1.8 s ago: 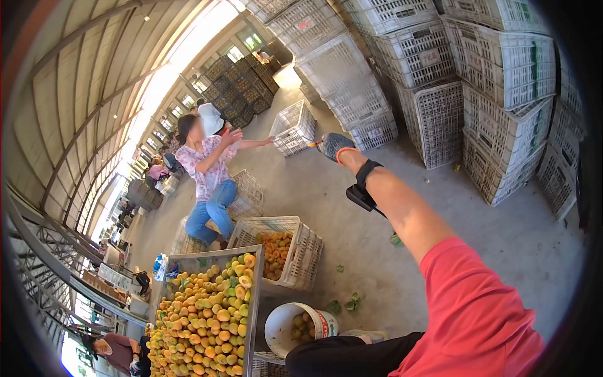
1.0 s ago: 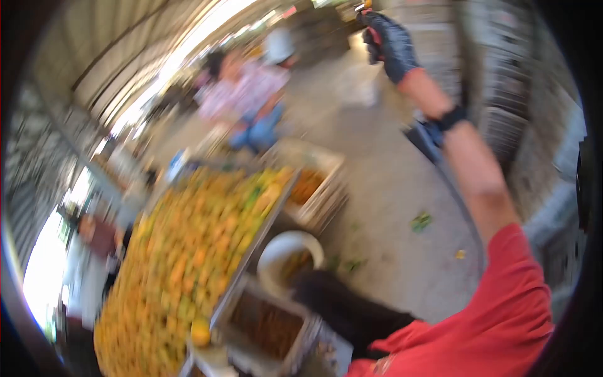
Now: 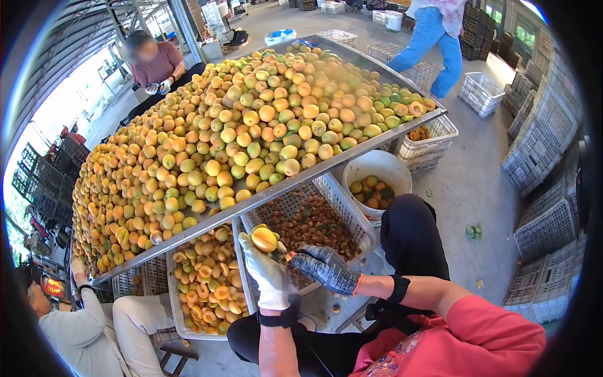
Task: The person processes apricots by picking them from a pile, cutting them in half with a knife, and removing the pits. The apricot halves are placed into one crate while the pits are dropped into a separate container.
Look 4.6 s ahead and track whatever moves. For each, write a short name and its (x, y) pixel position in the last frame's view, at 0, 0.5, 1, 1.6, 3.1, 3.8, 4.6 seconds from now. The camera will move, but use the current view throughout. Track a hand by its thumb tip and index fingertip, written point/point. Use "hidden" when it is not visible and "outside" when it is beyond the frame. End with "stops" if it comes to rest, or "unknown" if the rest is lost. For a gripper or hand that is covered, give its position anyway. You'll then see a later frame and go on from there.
curved knife with red handle: (287, 254) (283, 238) (289, 241) (296, 243) (286, 205) (272, 221) (262, 227)
yellow-green apricot: (264, 239) (263, 226) (273, 229) (275, 232) hidden hidden hidden
left hand: (239, 236)/(264, 229) (256, 235)/(253, 215) (265, 231)/(276, 222) (258, 231)/(277, 225) (280, 228)/(278, 222) (271, 231)/(283, 223) (264, 231)/(273, 220)
right hand: (295, 262)/(292, 256) (288, 240)/(285, 248) (293, 245)/(292, 252) (298, 249)/(295, 246) (281, 218)/(281, 220) (276, 226)/(283, 222) (265, 232)/(270, 222)

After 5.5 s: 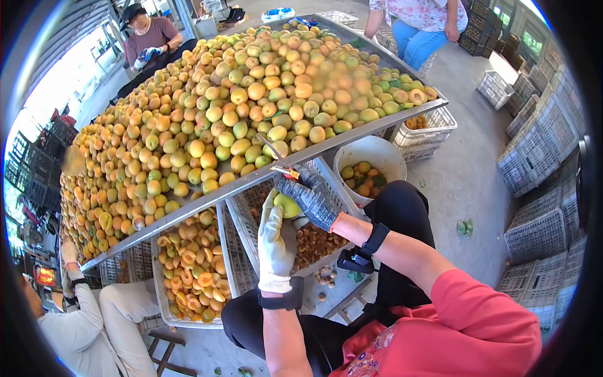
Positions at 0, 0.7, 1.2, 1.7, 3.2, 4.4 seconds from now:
curved knife with red handle: (285, 170) (408, 112) (405, 81) (353, 134) (263, 224) (260, 221)
yellow-green apricot: (287, 205) (398, 109) hidden hidden hidden hidden
yellow apricot: hidden hidden hidden (233, 114) (227, 205) (234, 209)
left hand: (276, 208)/(282, 188) (364, 184)/(342, 151) (252, 164)/(239, 155) (241, 130)/(241, 118) (227, 215)/(221, 195) (231, 214)/(230, 199)
right hand: (280, 182)/(280, 175) (402, 122)/(401, 110) (407, 85)/(411, 81) (358, 145)/(351, 142) (273, 231)/(268, 217) (266, 227)/(263, 223)

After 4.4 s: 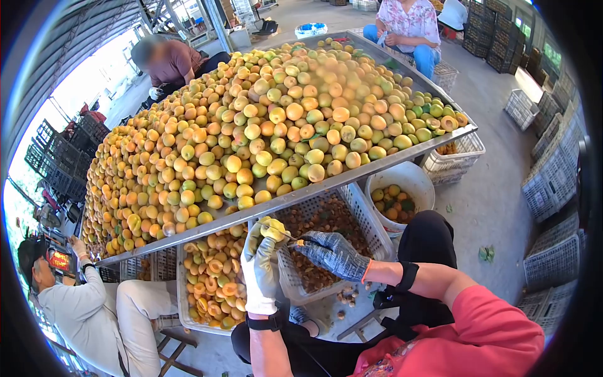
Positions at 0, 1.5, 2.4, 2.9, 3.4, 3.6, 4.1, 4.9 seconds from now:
curved knife with red handle: (296, 242) (301, 230) (326, 206) (303, 227) (292, 223) (280, 260) (283, 244) (298, 221)
yellow apricot: (272, 230) (287, 219) hidden hidden (268, 243) (252, 244) (255, 244) (301, 246)
left hand: (270, 235)/(269, 220) (278, 220)/(284, 210) (322, 224)/(315, 213) (289, 226)/(309, 219) (249, 243)/(269, 231) (236, 250)/(251, 235) (239, 250)/(253, 235) (240, 262)/(235, 249)
right hand: (301, 248)/(298, 244) (304, 237)/(306, 230) (320, 211)/(319, 212) (301, 227)/(309, 223) (291, 230)/(287, 232) (279, 266)/(290, 260) (290, 254)/(300, 246) (295, 228)/(290, 240)

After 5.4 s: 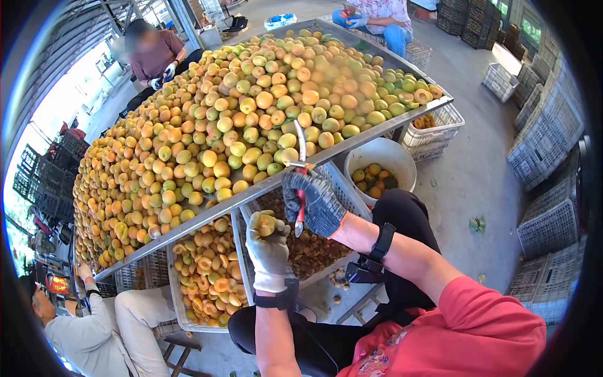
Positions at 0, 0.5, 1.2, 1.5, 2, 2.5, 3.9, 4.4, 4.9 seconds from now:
curved knife with red handle: (301, 165) (319, 156) (316, 156) (296, 179) (304, 175) (291, 189) (277, 207) (282, 206) (285, 210)
yellow apricot: (267, 225) (291, 224) (290, 222) (260, 221) hidden hidden hidden hidden hidden
yellow-orange apricot: hidden hidden hidden hidden (209, 156) (241, 171) (260, 193) (268, 196) (270, 201)
left hand: (254, 216)/(266, 213) (267, 208)/(290, 211) (270, 201)/(290, 194) (242, 211)/(259, 214) (211, 160)/(196, 154) (239, 178)/(226, 164) (257, 198)/(256, 187) (260, 196)/(267, 189) (259, 196)/(268, 190)
right hand: (288, 171)/(289, 182) (295, 160)/(291, 164) (295, 157)/(300, 175) (284, 188)/(289, 190) (311, 184)/(305, 179) (299, 190)/(291, 195) (282, 210)/(280, 215) (284, 210)/(285, 217) (286, 213)/(286, 220)

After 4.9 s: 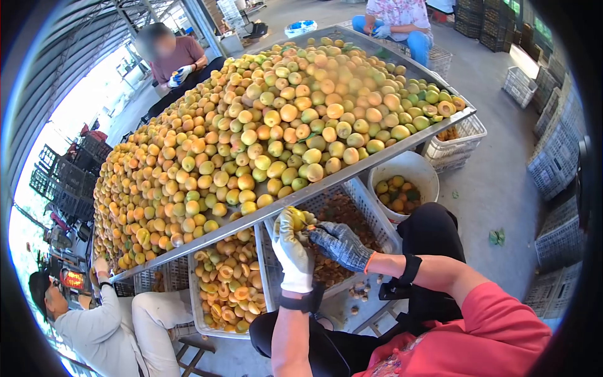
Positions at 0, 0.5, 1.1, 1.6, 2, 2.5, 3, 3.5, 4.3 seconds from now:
curved knife with red handle: (309, 228) (309, 230) (310, 239) (322, 200) (301, 210) (315, 188) (297, 212) (342, 173) (342, 178)
yellow-orange apricot: (295, 220) (295, 217) (270, 217) (276, 225) (281, 231) (287, 239) (300, 241) (307, 245) (310, 238)
left hand: (283, 215)/(293, 209) (279, 213)/(300, 212) (255, 218)/(278, 212) (318, 219)/(313, 214) (297, 218)/(309, 210) (271, 232)/(290, 230) (287, 240)/(290, 231) (304, 236)/(309, 234) (292, 225)/(305, 237)
right hand: (310, 231)/(310, 238) (310, 232)/(308, 233) (314, 243)/(319, 239) (315, 205)/(314, 208) (299, 220)/(309, 217) (314, 198)/(308, 211) (295, 219)/(287, 215) (322, 180)/(327, 194) (321, 181)/(326, 196)

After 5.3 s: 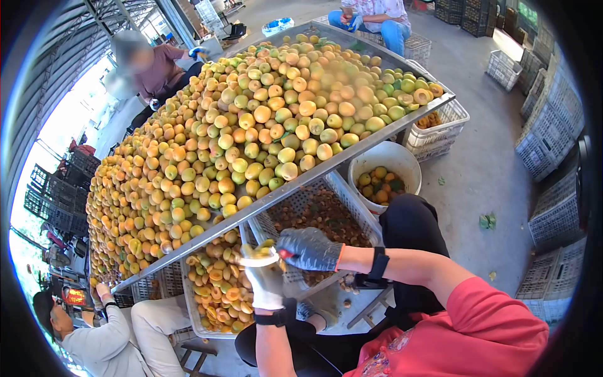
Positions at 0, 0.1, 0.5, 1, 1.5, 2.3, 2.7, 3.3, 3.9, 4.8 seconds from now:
curved knife with red handle: (276, 254) (284, 241) (300, 216) (300, 199) (278, 249) (276, 243) (279, 243) (279, 230) (293, 239) (286, 215)
yellow-orange apricot: (258, 254) (229, 261) hidden hidden hidden hidden hidden hidden hidden hidden
yellow-orange apricot: hidden hidden (220, 186) (218, 191) (241, 236) (254, 230) (265, 233) (264, 221) (265, 219) hidden
left hand: (246, 250)/(262, 243) (216, 250)/(226, 248) (229, 190)/(215, 188) (222, 204)/(209, 179) (246, 253)/(234, 222) (245, 236)/(259, 221) (255, 233)/(267, 222) (269, 232)/(260, 212) (248, 221)/(270, 215) (277, 229)/(288, 223)
right hand: (285, 260)/(285, 253) (289, 249)/(294, 240) (307, 227)/(309, 219) (306, 205)/(302, 207) (287, 253)/(284, 256) (278, 245)/(280, 253) (278, 242)/(281, 247) (283, 235)/(284, 243) (297, 245)/(300, 240) (283, 224)/(292, 222)

